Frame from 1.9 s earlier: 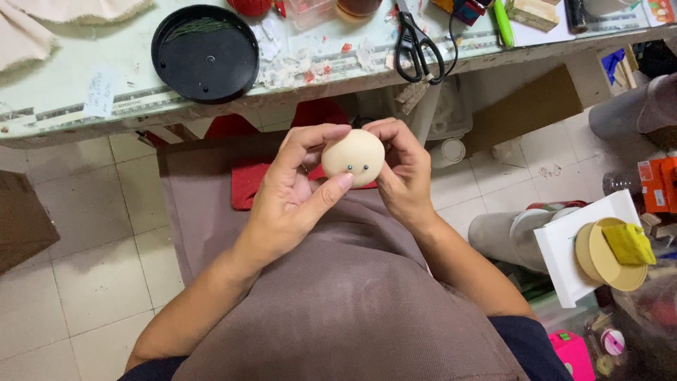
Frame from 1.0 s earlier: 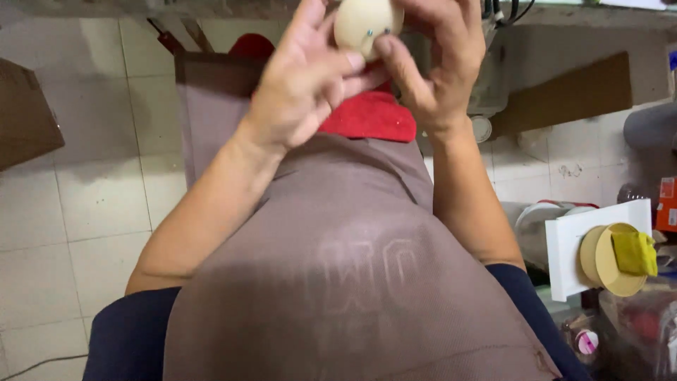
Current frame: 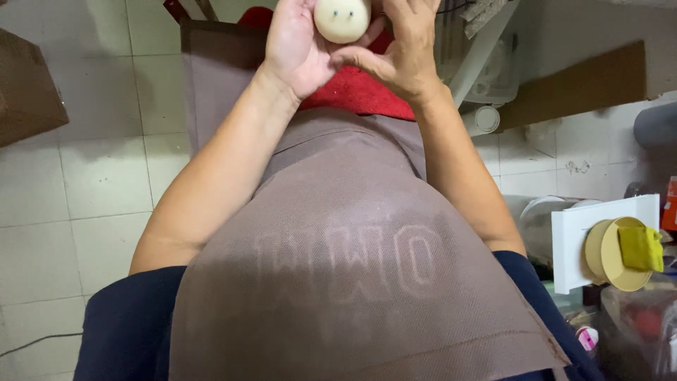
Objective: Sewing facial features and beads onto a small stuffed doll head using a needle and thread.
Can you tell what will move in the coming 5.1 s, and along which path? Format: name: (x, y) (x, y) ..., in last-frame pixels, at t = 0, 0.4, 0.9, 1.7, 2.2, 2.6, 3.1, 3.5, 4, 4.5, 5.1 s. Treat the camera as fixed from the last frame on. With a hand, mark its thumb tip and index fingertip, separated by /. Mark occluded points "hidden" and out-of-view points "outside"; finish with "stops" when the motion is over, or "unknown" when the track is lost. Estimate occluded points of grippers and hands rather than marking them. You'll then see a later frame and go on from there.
cream stuffed doll head: (342, 17) (336, 20) (341, 22) (342, 19) (342, 14) (345, 17) (342, 12) outside (335, 2) (333, 4) (338, 7)
right hand: (332, 60)/(373, 9) (339, 27)/(349, 5) (350, 26)/(351, 24) (352, 28)/(353, 27) (349, 24)/(350, 25) (339, 23)/(348, 19) (335, 16)/(348, 7) (340, 19)/(354, 7) (355, 7)/(358, 0) (362, 22)/(364, 15) (355, 12)/(359, 7)

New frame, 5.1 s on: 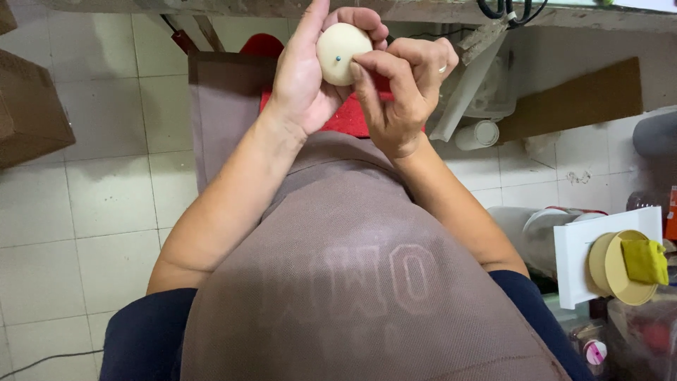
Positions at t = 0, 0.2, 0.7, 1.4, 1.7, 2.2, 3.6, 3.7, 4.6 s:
cream stuffed doll head: (344, 54) (342, 53) (339, 50) (342, 46) (343, 49) (345, 38) (361, 48) stops
teal-headed pin: (337, 59) (334, 57) (333, 54) (335, 48) (336, 56) (337, 40) (371, 77) (370, 75) hidden
dark-headed pin: (353, 60) (351, 59) (349, 55) (352, 49) (353, 57) (355, 42) (372, 55) (373, 55) hidden
left hand: outside/(370, 22) outside/(368, 18) outside/(366, 16) outside/(372, 9) outside/(373, 3) outside outside/(387, 17) outside/(388, 17) outside/(396, 21)
right hand: (360, 62)/(364, 57) (359, 66)/(372, 60) (370, 82)/(387, 49) (384, 66)/(409, 29) (336, 75)/(371, 25) (360, 63)/(381, 33) (384, 74)/(381, 67) (383, 73)/(381, 66) (371, 59)/(370, 58)

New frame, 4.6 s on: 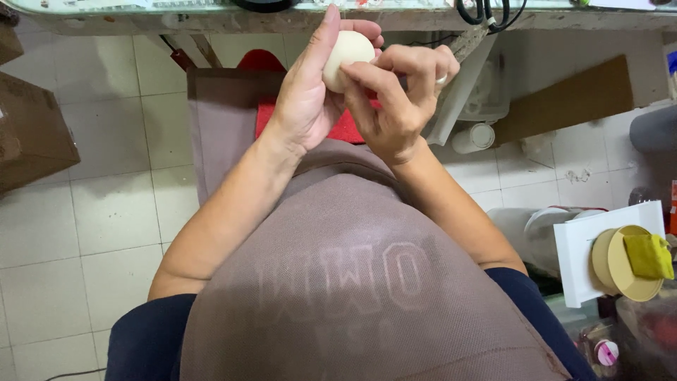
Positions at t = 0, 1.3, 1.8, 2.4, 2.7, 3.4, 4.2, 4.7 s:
cream stuffed doll head: (348, 58) (341, 55) (352, 45) (364, 27) (372, 25) (366, 26) (368, 26) (371, 28)
teal-headed pin: hidden (334, 60) (344, 53) (356, 38) (370, 34) (361, 31) (363, 33) (366, 35)
dark-headed pin: hidden (350, 61) (359, 57) (376, 39) (384, 39) (397, 54) stops
left hand: (329, 10)/(375, 31) (316, 2)/(367, 23) (302, 3)/outside (367, 43)/outside (369, 47)/outside (366, 45)/outside (368, 47)/outside (372, 49)/outside
right hand: (354, 67)/(352, 66) (363, 61)/(391, 29) (354, 61)/(369, 33) (374, 41)/(390, 24) (390, 40)/(397, 29) (411, 58)/(410, 53) (407, 61)/(408, 53) (406, 52)/(408, 48)

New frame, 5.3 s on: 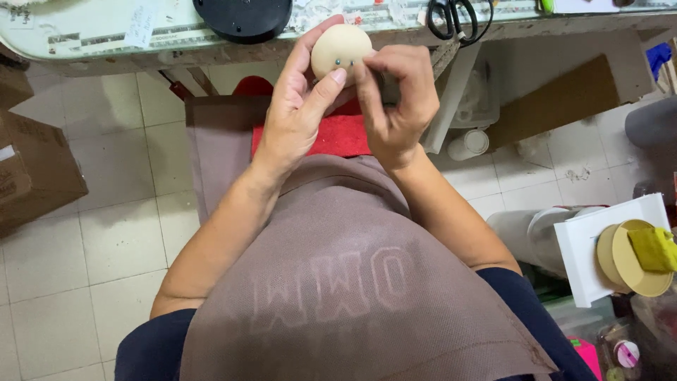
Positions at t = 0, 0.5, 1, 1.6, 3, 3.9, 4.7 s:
cream stuffed doll head: (342, 54) (338, 55) (338, 53) (342, 47) (341, 40) (347, 45) (348, 46)
dark-headed pin: (353, 62) (346, 64) (348, 60) (351, 56) hidden (379, 72) (377, 69)
left hand: (342, 72)/(338, 22) (340, 73)/(327, 22) (318, 62)/(332, 19) (341, 68)/(323, 18) (341, 63)/(336, 22) (345, 71)/(331, 25) (346, 72)/(331, 26)
right hand: (359, 68)/(369, 64) (395, 43)/(395, 30) (354, 64)/(355, 37) (357, 61)/(368, 34) (355, 62)/(365, 45) (388, 80)/(394, 73) (382, 78)/(388, 71)

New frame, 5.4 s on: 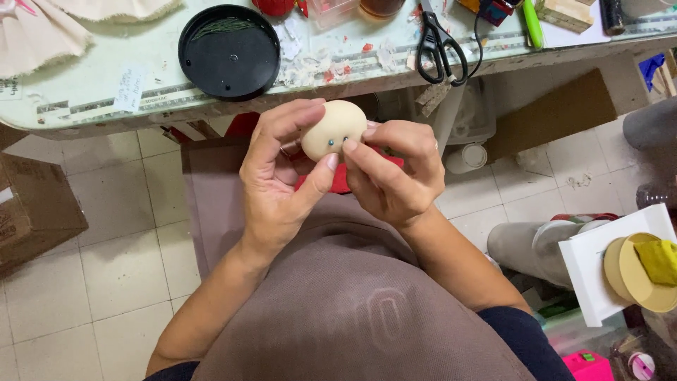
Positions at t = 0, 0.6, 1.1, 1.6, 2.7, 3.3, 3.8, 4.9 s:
cream stuffed doll head: (334, 130) (332, 129) (304, 139) (310, 142) (339, 171) (339, 172) (338, 173) (346, 172)
dark-headed pin: (346, 141) hidden hidden hidden (334, 167) (339, 167) (337, 166) (345, 176)
sewing needle with thread: hidden (361, 109) (332, 174) (368, 183) hidden hidden hidden hidden
left hand: (333, 155)/(319, 114) (309, 153)/(296, 101) (312, 159)/(293, 89) (324, 166)/(284, 133) (337, 199)/(330, 189) (331, 205)/(328, 192) (324, 205)/(321, 191) (346, 218)/(330, 188)
right hand: (353, 151)/(352, 149) (337, 151)/(360, 123) (335, 182)/(358, 158) (388, 182)/(394, 182) (364, 176)/(356, 160) (366, 168)/(361, 155) (364, 165)/(356, 154) (359, 164)/(359, 157)

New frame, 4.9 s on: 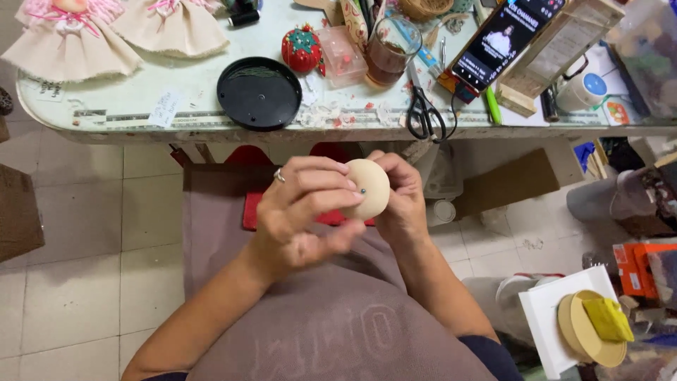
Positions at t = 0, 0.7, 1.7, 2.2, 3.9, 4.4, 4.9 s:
cream stuffed doll head: (364, 188) (361, 182) (351, 177) (351, 175) (135, 99) (142, 93) (183, 88)
dark-headed pin: (363, 192) (357, 185) (360, 192) (360, 192) hidden (145, 85) (208, 94)
left hand: (368, 219)/(359, 192) (361, 189)/(358, 150) (362, 182)/(348, 157) (362, 181)/(350, 160) (105, 90)/(94, 71) (131, 88)/(105, 66) (185, 89)/(161, 74)
right hand: (371, 186)/(368, 183) (367, 166)/(370, 162) (371, 177)/(361, 172) (373, 179)/(368, 177) unknown

